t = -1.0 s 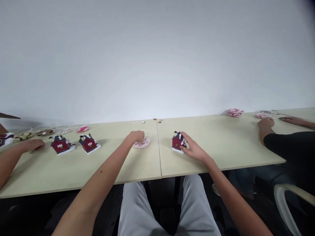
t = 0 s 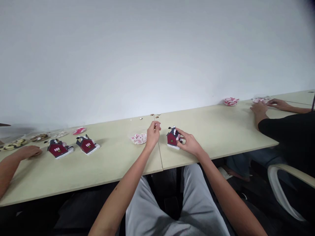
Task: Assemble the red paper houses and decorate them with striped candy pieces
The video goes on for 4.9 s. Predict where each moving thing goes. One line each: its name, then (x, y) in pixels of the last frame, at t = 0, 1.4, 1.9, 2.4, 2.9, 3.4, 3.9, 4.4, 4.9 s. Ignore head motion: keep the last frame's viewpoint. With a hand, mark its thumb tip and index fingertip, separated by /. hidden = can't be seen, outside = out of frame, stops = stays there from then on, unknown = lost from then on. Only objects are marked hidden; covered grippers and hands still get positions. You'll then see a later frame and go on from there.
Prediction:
red paper house with striped awning: (173, 138) (172, 140) (173, 139) (173, 139) (173, 140) (173, 139) (176, 136) (180, 134) (178, 134)
small striped candy piece: (156, 126) hidden hidden hidden hidden hidden hidden hidden (168, 135)
left hand: (158, 125)/(160, 125) (166, 132)/(168, 131) (166, 132)/(167, 131) (166, 132)/(168, 131) (166, 133)/(168, 131) (166, 133)/(168, 131) (169, 133)/(170, 131) (173, 136)/(175, 134) (171, 136)/(170, 131)
right hand: (177, 142)/(175, 128) (177, 142)/(175, 135) (177, 142)/(176, 136) (177, 142)/(176, 136) (177, 141)/(173, 134) (177, 141)/(174, 134) (179, 138)/(179, 133) (179, 140)/(185, 129) (179, 139)/(184, 129)

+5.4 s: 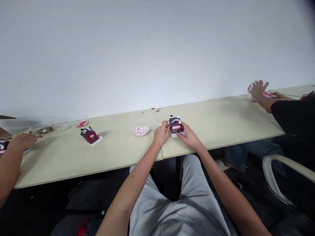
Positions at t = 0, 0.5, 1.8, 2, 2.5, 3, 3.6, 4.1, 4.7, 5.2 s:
left hand: (170, 127)/(169, 123) (168, 127)/(169, 126) (173, 129)/(173, 126) (173, 129)/(172, 126) (175, 129)/(173, 121) (178, 132)/(174, 121) stops
right hand: (177, 134)/(179, 122) (177, 134)/(179, 122) (177, 132)/(181, 123) (177, 132)/(181, 123) (177, 132)/(180, 124) (178, 132)/(176, 124) (178, 131)/(174, 127) stops

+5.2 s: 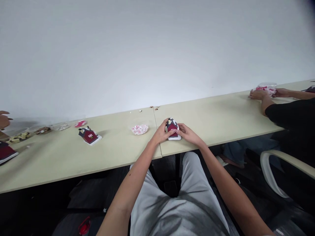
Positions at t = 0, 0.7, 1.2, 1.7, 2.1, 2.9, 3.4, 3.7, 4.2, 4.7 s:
red paper house with striped awning: (173, 129) (171, 127) (168, 123) (173, 125) (176, 126) stops
left hand: (176, 130)/(172, 119) (174, 129)/(168, 117) (169, 125)/(164, 117) (169, 126)/(169, 118) (169, 125)/(168, 123) (169, 125)/(171, 125) stops
right hand: (176, 131)/(174, 126) (176, 131)/(176, 125) (178, 131)/(177, 127) (179, 130)/(180, 120) (181, 129)/(181, 120) (182, 126)/(182, 120) (182, 125)/(182, 120) (182, 125)/(181, 121) stops

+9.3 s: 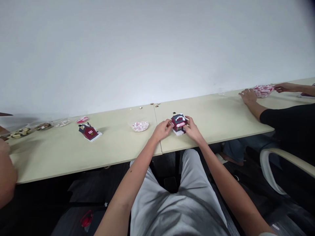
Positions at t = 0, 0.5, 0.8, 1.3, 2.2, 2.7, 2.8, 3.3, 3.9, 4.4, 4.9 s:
left hand: (174, 126)/(173, 124) (173, 125)/(174, 124) (174, 125)/(174, 124) (174, 125)/(174, 124) (174, 124)/(173, 124) (173, 124)/(172, 123) (173, 124)/(172, 123) (172, 126)/(173, 125) (173, 130)/(173, 131) (170, 126)/(172, 127) (173, 124)/(174, 124)
right hand: (183, 126)/(184, 116) (177, 128)/(183, 116) stops

